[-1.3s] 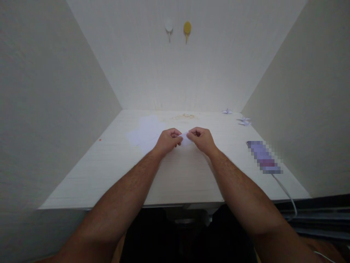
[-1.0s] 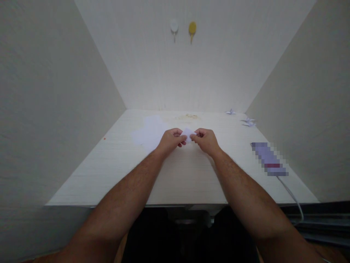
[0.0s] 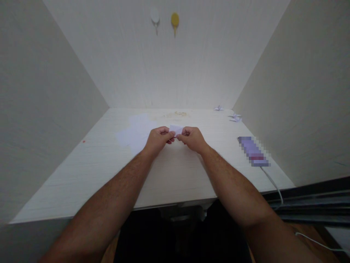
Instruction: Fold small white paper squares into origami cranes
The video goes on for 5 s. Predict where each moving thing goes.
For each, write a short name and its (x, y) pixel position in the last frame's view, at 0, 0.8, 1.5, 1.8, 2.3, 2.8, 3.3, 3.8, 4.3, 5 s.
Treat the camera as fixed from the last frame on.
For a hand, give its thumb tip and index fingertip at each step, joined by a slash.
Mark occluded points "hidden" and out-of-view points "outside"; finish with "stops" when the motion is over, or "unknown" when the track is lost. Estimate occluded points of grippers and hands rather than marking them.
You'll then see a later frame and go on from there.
small folded white paper: (176, 131) (173, 128) (174, 129) (175, 129) (175, 132) (175, 135) (174, 143) (179, 155) stops
left hand: (176, 133)/(173, 136) (172, 129)/(171, 131) (174, 131)/(174, 131) (174, 131)/(174, 129) (173, 133)/(173, 127) (174, 132)/(173, 128) (176, 137)/(175, 134) (180, 148)/(181, 147) (179, 157)/(183, 154) (176, 162)/(182, 152)
right hand: (176, 136)/(182, 139) (183, 128)/(184, 127) (180, 131)/(180, 129) (180, 131)/(181, 131) (180, 132)/(179, 123) (179, 134)/(175, 131) (180, 146)/(177, 146) (186, 154)/(182, 155) (186, 155)/(182, 157) (187, 157)/(185, 157)

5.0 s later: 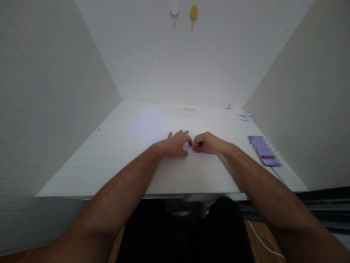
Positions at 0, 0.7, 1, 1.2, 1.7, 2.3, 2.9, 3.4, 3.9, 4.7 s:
left hand: (185, 155)/(190, 146) (184, 155)/(190, 146) (185, 155)/(190, 144) (185, 155)/(189, 143) (185, 155)/(191, 139) (186, 155)/(191, 138) (191, 148)/(189, 143) (191, 151)/(190, 143) (188, 157)/(190, 143) (188, 147)/(186, 148)
right hand: (196, 152)/(194, 151) (193, 146)/(194, 148) (189, 143)/(195, 148) (189, 143)/(196, 148) (192, 145)/(195, 148) (192, 146)/(194, 147) (191, 147)/(194, 145) (191, 147)/(194, 145) (190, 147)/(194, 145) (194, 143)/(197, 142)

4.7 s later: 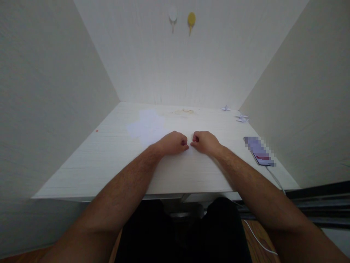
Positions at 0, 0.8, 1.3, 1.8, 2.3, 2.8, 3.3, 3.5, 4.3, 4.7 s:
left hand: (186, 148)/(184, 149) (187, 147)/(192, 145) stops
right hand: (192, 144)/(195, 143) (197, 143)/(197, 140) (195, 140)/(193, 138) (194, 140)/(193, 138) (196, 142)/(193, 144) (196, 143)/(192, 145) (196, 143)/(191, 144) (197, 143)/(191, 145) (198, 146)/(191, 145) (200, 148)/(194, 148)

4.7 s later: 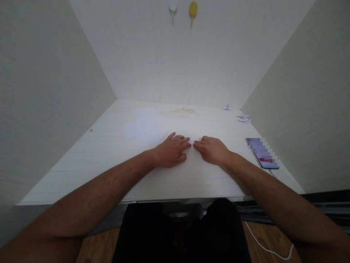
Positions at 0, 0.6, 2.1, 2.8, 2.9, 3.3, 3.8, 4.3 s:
small folded white paper: (191, 143) (192, 142) (189, 133) (190, 137) (190, 137) (188, 139) (188, 139) (189, 134)
left hand: (184, 156)/(190, 146) (185, 155)/(192, 142) (189, 136)/(188, 132) (188, 134)/(187, 131) (187, 133)/(187, 132) (189, 135)/(185, 132) (189, 133)/(185, 129) (189, 135)/(189, 130)
right hand: (200, 150)/(194, 149) (197, 145)/(192, 145) (189, 134)/(190, 134) (193, 133)/(192, 131) (193, 133)/(192, 132) (188, 134)/(190, 135) (189, 132)/(191, 134) (192, 129)/(194, 130)

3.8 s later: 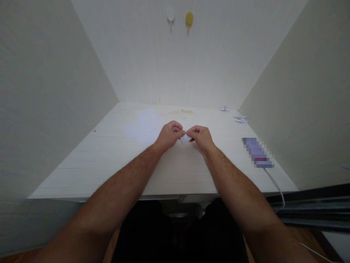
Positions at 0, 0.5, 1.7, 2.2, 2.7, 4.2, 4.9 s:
small folded white paper: (185, 138) (186, 134) (182, 132) (182, 130) (184, 129) (186, 130) (188, 130)
left hand: (186, 133)/(182, 129) (186, 134)/(186, 130) (182, 128)/(180, 128) (181, 128)/(181, 125) (186, 129)/(185, 125) (182, 133)/(186, 132) (184, 133)/(189, 128)

